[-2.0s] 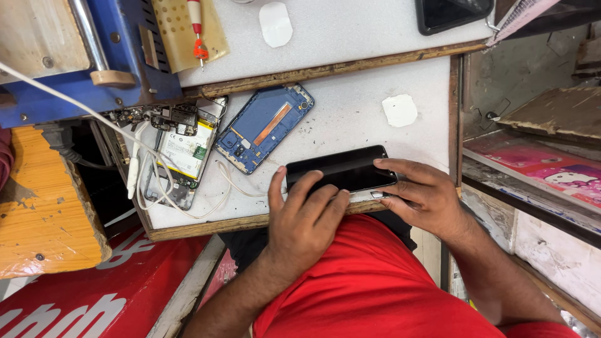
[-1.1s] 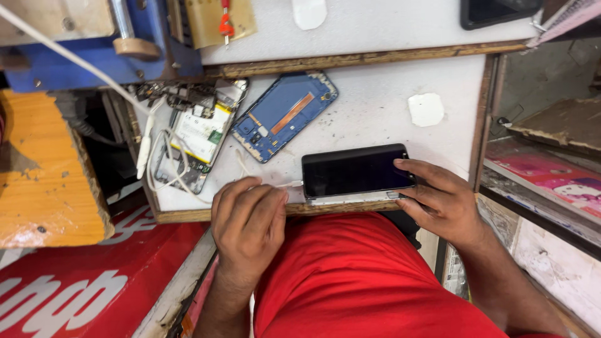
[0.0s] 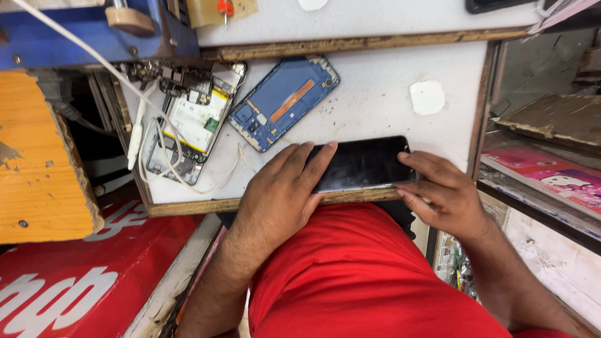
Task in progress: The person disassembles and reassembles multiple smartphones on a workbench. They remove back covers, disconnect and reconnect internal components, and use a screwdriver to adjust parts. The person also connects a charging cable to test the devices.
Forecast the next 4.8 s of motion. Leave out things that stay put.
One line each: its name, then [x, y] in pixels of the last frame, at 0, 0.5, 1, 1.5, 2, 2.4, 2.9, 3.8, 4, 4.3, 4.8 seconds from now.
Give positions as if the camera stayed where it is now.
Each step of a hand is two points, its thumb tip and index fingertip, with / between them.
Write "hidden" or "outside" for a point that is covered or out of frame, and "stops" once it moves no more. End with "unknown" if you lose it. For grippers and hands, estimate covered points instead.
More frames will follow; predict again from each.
black smartphone with exposed back: [362, 165] [358, 164] [358, 167] [359, 168] [359, 162] [400, 169] [450, 127] [403, 127] [401, 126] [421, 125] [411, 130]
white charging cable: [193, 189] [192, 190] [192, 192] [195, 188] [196, 187] [197, 192] [176, 219] [188, 166] [190, 175] [177, 216] [192, 198]
left hand: [323, 196]/[331, 141] [289, 183]/[290, 168] [292, 185]/[298, 170] [314, 211]/[302, 155] [333, 220]/[308, 155] [366, 234]/[332, 168] [311, 254]/[298, 216] [352, 205]/[341, 188] [350, 200]/[342, 186] [334, 231]/[312, 205] [128, 173]/[128, 165]
right hand: [400, 193]/[399, 184] [402, 190]/[400, 183] [399, 192]/[397, 185] [399, 225]/[392, 215] [387, 211]/[362, 189] [444, 178]/[395, 137] [543, 109]/[452, 95] [488, 101]/[402, 74] [488, 99]/[397, 80] [514, 96]/[430, 66] [492, 98]/[408, 83]

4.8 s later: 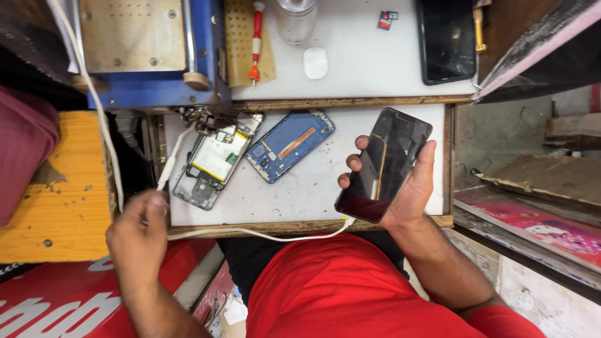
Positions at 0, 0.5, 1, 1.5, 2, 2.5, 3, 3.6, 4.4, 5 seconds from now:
black smartphone with exposed back: [385, 165] [385, 176] [385, 160] [392, 159] [392, 161] [391, 165] [396, 166] [408, 169] [412, 170] [374, 205]
white charging cable: [202, 231] [204, 214] [201, 211] [211, 209] [213, 210] [218, 209] [216, 204] [226, 207] [225, 207] [221, 198]
left hand: [156, 202]/[156, 196] [105, 156]/[123, 174] [346, 214]/[338, 201] [350, 215]/[345, 197] [353, 217]/[348, 200] [344, 215]/[343, 205] [344, 219]/[351, 229] [355, 224]/[347, 214] [362, 214]/[357, 205] [369, 199]/[376, 180]
right hand: [439, 141]/[380, 131] [438, 148]/[379, 140] [444, 147]/[386, 119] [451, 149]/[398, 124] [450, 151]/[399, 124] [422, 153]/[389, 123] [457, 152]/[394, 131] [453, 161]/[395, 135] [477, 161]/[420, 133] [402, 177]/[366, 151]

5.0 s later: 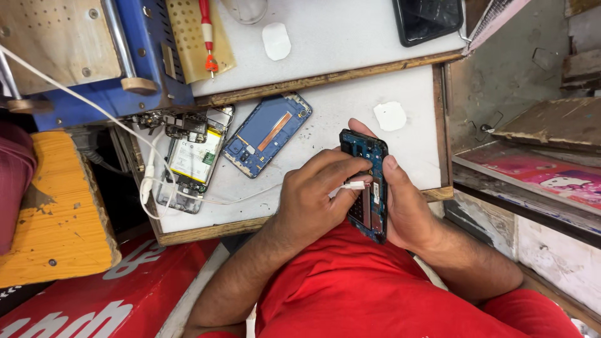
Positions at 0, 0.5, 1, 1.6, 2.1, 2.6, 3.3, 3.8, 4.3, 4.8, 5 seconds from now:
black smartphone with exposed back: [366, 186] [368, 194] [377, 207] [370, 201] [368, 201] [367, 196] [404, 148] [409, 148] [427, 150] [422, 152] [383, 149]
white charging cable: [197, 198] [207, 199] [203, 208] [196, 211] [200, 215] [202, 213] [190, 230] [194, 217] [195, 216] [198, 217] [185, 225]
left hand: [360, 181]/[364, 160] [351, 190]/[359, 184] [369, 230]/[371, 217] [364, 218]/[367, 200] [343, 208]/[354, 187] [353, 198]/[360, 182] [342, 223]/[340, 204] [366, 220]/[356, 213] [362, 214]/[357, 207] [368, 215]/[350, 190] [378, 216]/[365, 163]
right hand: [393, 154]/[356, 127] [394, 173]/[347, 148] [418, 199]/[352, 172] [404, 188]/[344, 161] [399, 184]/[346, 160] [396, 172]/[349, 149] [447, 115]/[427, 85] [436, 129]/[440, 87] [454, 141]/[482, 95] [450, 134]/[468, 87] [395, 134]/[407, 90]

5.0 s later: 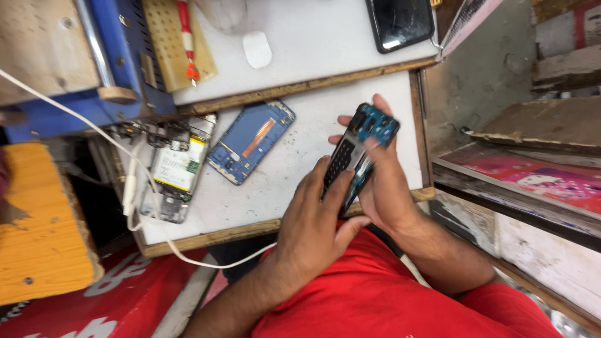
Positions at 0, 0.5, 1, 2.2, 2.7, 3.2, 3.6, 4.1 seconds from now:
black smartphone with exposed back: [359, 158] [338, 167] [337, 171] [330, 172] [328, 174] [326, 168] [321, 165] [319, 158]
left hand: [360, 222]/[342, 173] [348, 219]/[315, 159] [341, 227]/[313, 170] [334, 220]/[311, 170] [321, 218]/[308, 173] [322, 213]/[306, 169] [326, 199]/[298, 151] [320, 188]/[314, 149]
right hand: [368, 144]/[377, 101] [343, 181]/[349, 108] [349, 193]/[347, 118] [344, 163]/[351, 128] [339, 144]/[349, 133] [336, 139]/[345, 125] [345, 145]/[351, 121] [342, 140]/[344, 116]

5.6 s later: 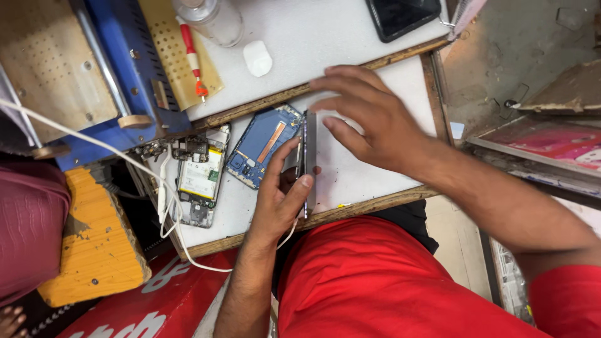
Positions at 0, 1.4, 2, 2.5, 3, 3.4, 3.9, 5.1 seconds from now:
black smartphone with exposed back: [306, 161] [324, 168] [322, 171] [320, 171] [314, 161] [318, 160] [312, 168] [322, 160]
left hand: [310, 178]/[298, 140] [332, 179]/[320, 140] [332, 183]/[323, 143] [329, 181]/[320, 143] [312, 176]/[305, 140] [316, 176]/[310, 140] [318, 177]/[312, 141] [319, 183]/[317, 143]
right hand: [326, 125]/[313, 107] [347, 141]/[328, 140] [344, 144]/[325, 139] [338, 155]/[330, 142] [504, 107]/[507, 113] [408, 149]/[403, 148] [330, 158]/[319, 152] [353, 104]/[352, 95]

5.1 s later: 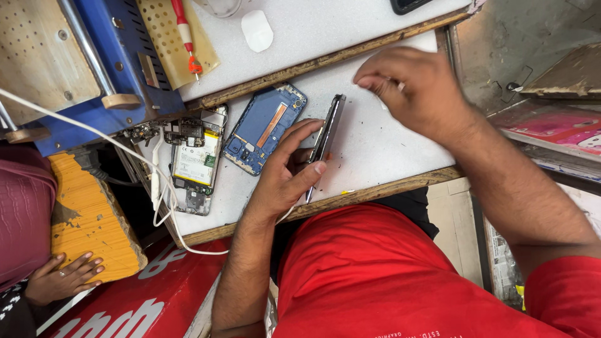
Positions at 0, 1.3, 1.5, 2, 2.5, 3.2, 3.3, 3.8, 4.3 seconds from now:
black smartphone with exposed back: [326, 144] [327, 148] [328, 149] [329, 157] [330, 163] [335, 160] [335, 159] [327, 162] [315, 145]
left hand: [323, 167]/[320, 125] [323, 171]/[323, 129] [322, 170]/[322, 130] [314, 184]/[325, 141] [313, 192]/[330, 152] [317, 191]/[332, 149] [317, 191]/[332, 149] [309, 190]/[323, 148] [325, 175]/[310, 131]
right hand: [358, 83]/[357, 73] [353, 111]/[355, 97] [358, 112]/[356, 99] [371, 130]/[363, 122] [378, 143]/[375, 138] [387, 128]/[370, 123] [385, 126]/[369, 120] [405, 77]/[401, 73] [486, 71]/[508, 62]

